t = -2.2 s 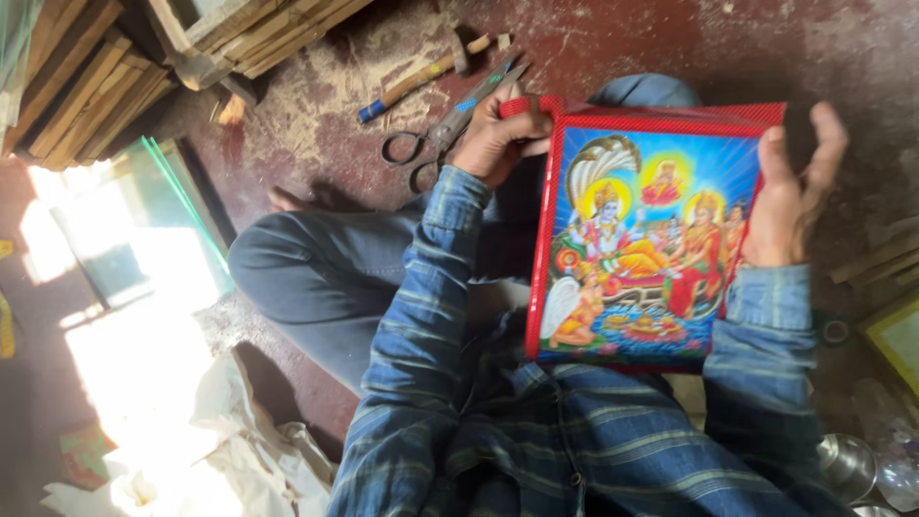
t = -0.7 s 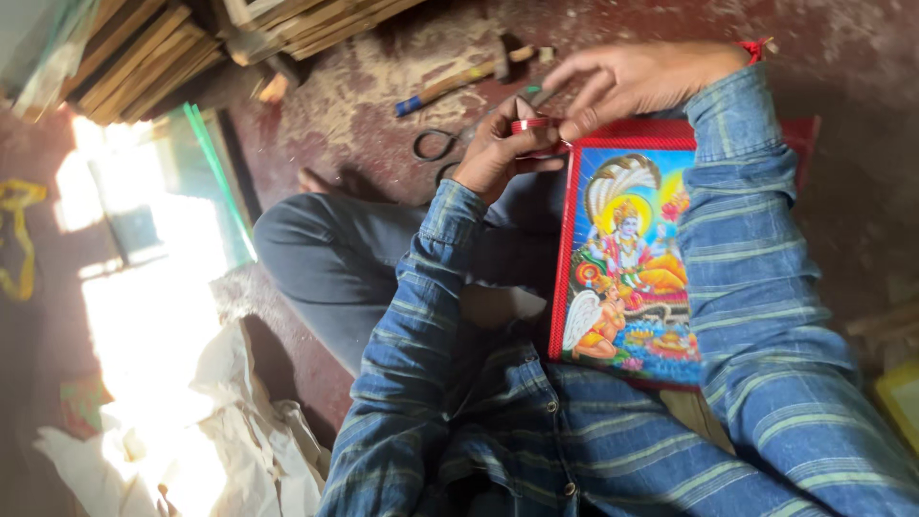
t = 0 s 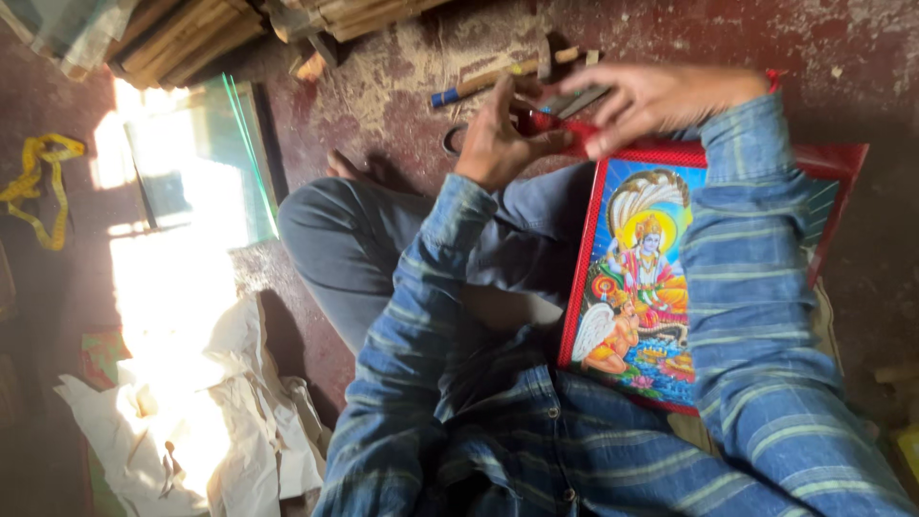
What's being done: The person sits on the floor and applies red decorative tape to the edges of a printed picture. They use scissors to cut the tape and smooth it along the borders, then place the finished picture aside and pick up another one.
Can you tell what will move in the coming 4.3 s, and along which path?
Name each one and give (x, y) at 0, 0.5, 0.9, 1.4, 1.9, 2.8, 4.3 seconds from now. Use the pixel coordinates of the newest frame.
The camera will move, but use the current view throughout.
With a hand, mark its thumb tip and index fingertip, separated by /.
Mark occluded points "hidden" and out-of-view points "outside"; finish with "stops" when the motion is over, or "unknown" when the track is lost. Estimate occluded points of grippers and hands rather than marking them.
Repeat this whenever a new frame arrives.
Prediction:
roll of red tape: (540, 129) (527, 116) (525, 114) (530, 108) (533, 111) (532, 119) hidden
large metal scissors: (481, 132) (481, 132) (494, 130) (481, 126) (431, 228) (511, 186) (508, 107)
left hand: (571, 136)/(538, 84) (491, 113)/(487, 102) (481, 151)/(476, 109) (450, 133)/(451, 107) (371, 291)/(382, 270) (466, 209)/(477, 199) (471, 135)/(475, 110)
right hand: (593, 146)/(562, 86) (547, 120)/(523, 60) (537, 109)/(513, 53) (539, 106)/(515, 45) (540, 113)/(509, 41) (539, 121)/(512, 38) unknown

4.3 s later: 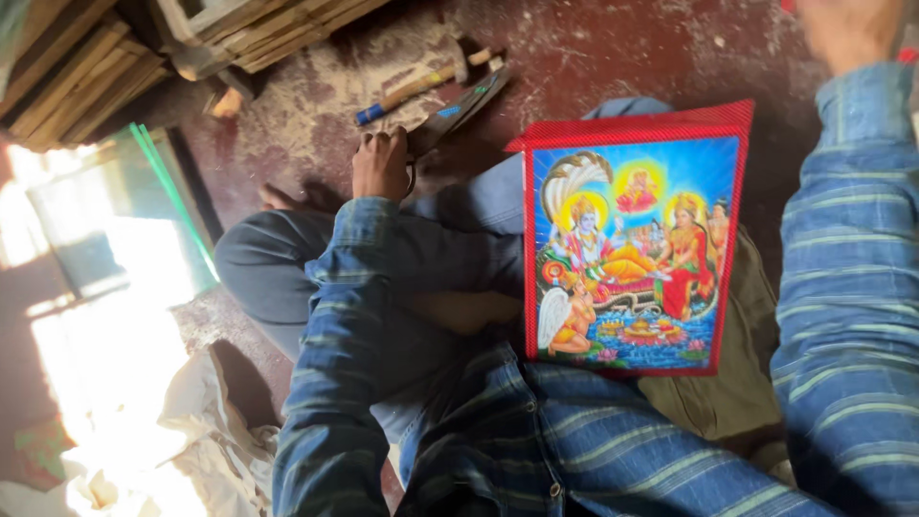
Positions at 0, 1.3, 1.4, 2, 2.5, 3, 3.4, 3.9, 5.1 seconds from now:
deity picture with red border: (632, 247) (644, 250) (639, 248) (653, 243) (700, 261) (713, 315) (688, 343) (677, 345) (665, 350)
left hand: (400, 163)/(400, 139) (526, 145)/(529, 144) (525, 145)/(532, 142) (507, 132)/(532, 149) (602, 143)/(597, 149) (589, 220)/(581, 216) (559, 275)/(551, 256) (546, 277)/(509, 197) (459, 278)/(505, 271)

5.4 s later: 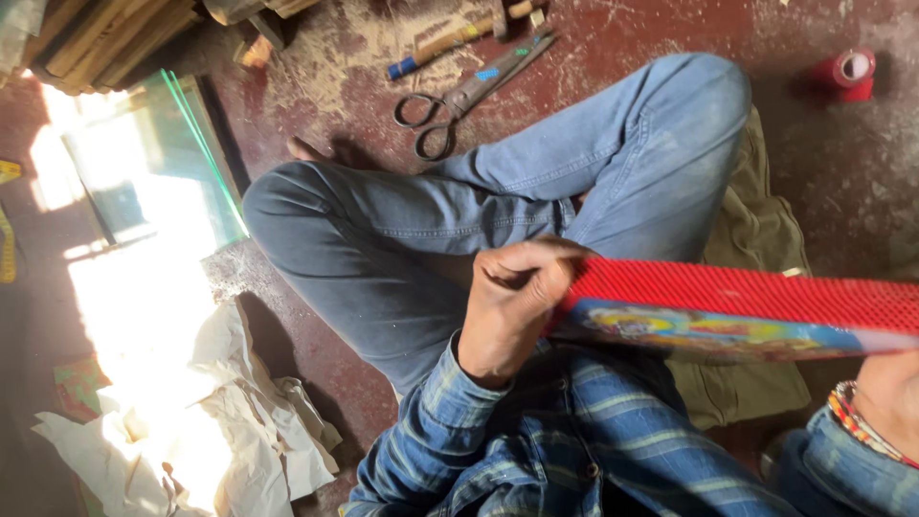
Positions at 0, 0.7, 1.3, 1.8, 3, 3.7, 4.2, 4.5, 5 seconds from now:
deity picture with red border: (725, 319) (716, 316) (717, 295) (714, 298) (716, 294) (712, 296) (725, 308) (727, 302) (708, 305)
large metal scissors: (465, 96) (465, 96) (485, 82) (615, 36) (663, 249) (661, 248) (673, 261) (681, 270) (659, 332)
left hand: (560, 265)/(580, 263) (549, 252)/(564, 256) (504, 77)/(487, 35) (631, 112)/(564, 87) (633, 292)/(641, 245) (628, 303)/(655, 228) (737, 194)/(721, 133) (697, 324)/(679, 230) (694, 375)/(651, 346)
right hand: (903, 311)/(900, 325) (900, 296)/(902, 309) outside outside outside (907, 260)/outside (897, 268)/outside (905, 268)/outside (884, 277)/(914, 290)

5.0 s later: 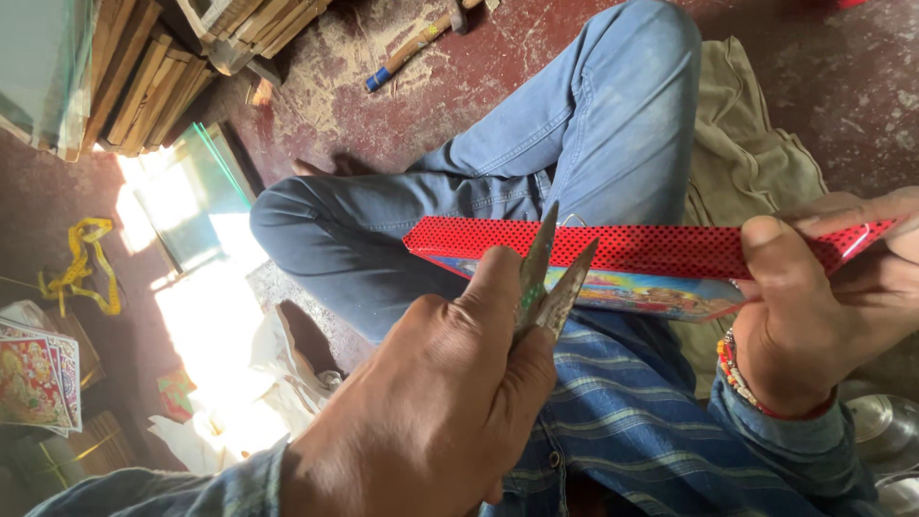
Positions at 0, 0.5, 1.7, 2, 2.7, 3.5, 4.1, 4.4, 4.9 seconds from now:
deity picture with red border: (610, 277) (596, 282) (626, 272) (650, 269) (575, 271) (533, 303) (522, 318) (526, 334) (521, 315)
large metal scissors: (534, 309) (518, 313) (398, 8) (457, 62) (422, 106) stops
left hand: (537, 344)/(509, 322) (527, 345)/(503, 325) (398, 20)/(388, 0) (470, 55)/(457, 15) (441, 236)/(441, 225) (442, 274)/(429, 266) (435, 280)/(434, 238) (424, 312)/(420, 244) (424, 285)/(423, 248)
right hand: (767, 226)/(801, 235) (741, 230)/(783, 251) (801, 243)/(817, 260) (856, 244)/(841, 267) (810, 228)/(792, 191) (526, 280)/(548, 267) (520, 299)/(538, 299) (556, 315)/(531, 274) (502, 340)/(496, 292)

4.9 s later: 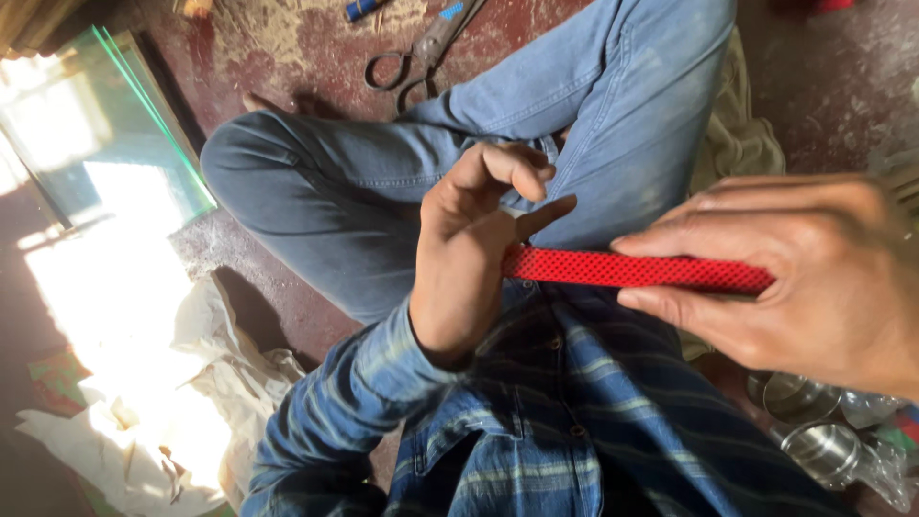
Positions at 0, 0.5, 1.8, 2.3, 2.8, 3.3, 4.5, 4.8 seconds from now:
deity picture with red border: (661, 273) (663, 262) (673, 246) (677, 253) (748, 245) (745, 246) (741, 284) (762, 266)
left hand: (515, 237)/(538, 192) (528, 235)/(549, 223) (552, 201)/(548, 166) (602, 236)/(558, 191) (600, 257)/(525, 214) (661, 267)/(601, 195) (717, 239)/(781, 231) (790, 245)/(846, 182)
right hand: (629, 301)/(623, 247) (652, 283)/(649, 233) (648, 252)/(652, 200) (627, 245)/(657, 190) (871, 227)/(860, 96) (847, 267)/(845, 184) (861, 278)/outside (879, 263)/outside

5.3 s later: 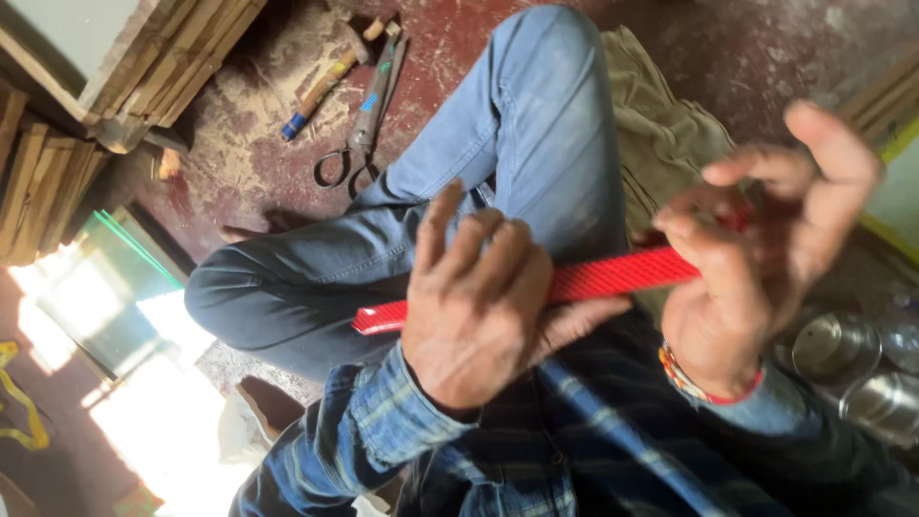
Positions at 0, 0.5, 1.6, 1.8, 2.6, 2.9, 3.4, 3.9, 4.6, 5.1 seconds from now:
deity picture with red border: (567, 283) (503, 237) (537, 167) (536, 164) (538, 159) (544, 158) (534, 175) (548, 160) (539, 140) (535, 82)
left hand: (615, 309)/(530, 271) (560, 255)/(542, 154) (447, 193)/(412, 147) (448, 199)/(415, 140) (450, 178)/(413, 128) (424, 189)/(434, 140) (444, 215)/(448, 166) (466, 193)/(442, 131) (435, 113)/(421, 80) (354, 46)/(358, 46)
right hand: (701, 215)/(775, 135) (605, 223)/(725, 117) (466, 188)/(444, 142) (468, 194)/(460, 137) (479, 182)/(503, 116) (487, 187)/(513, 127) (479, 200)/(515, 151) (484, 185)/(514, 123) (469, 128)/outside outside

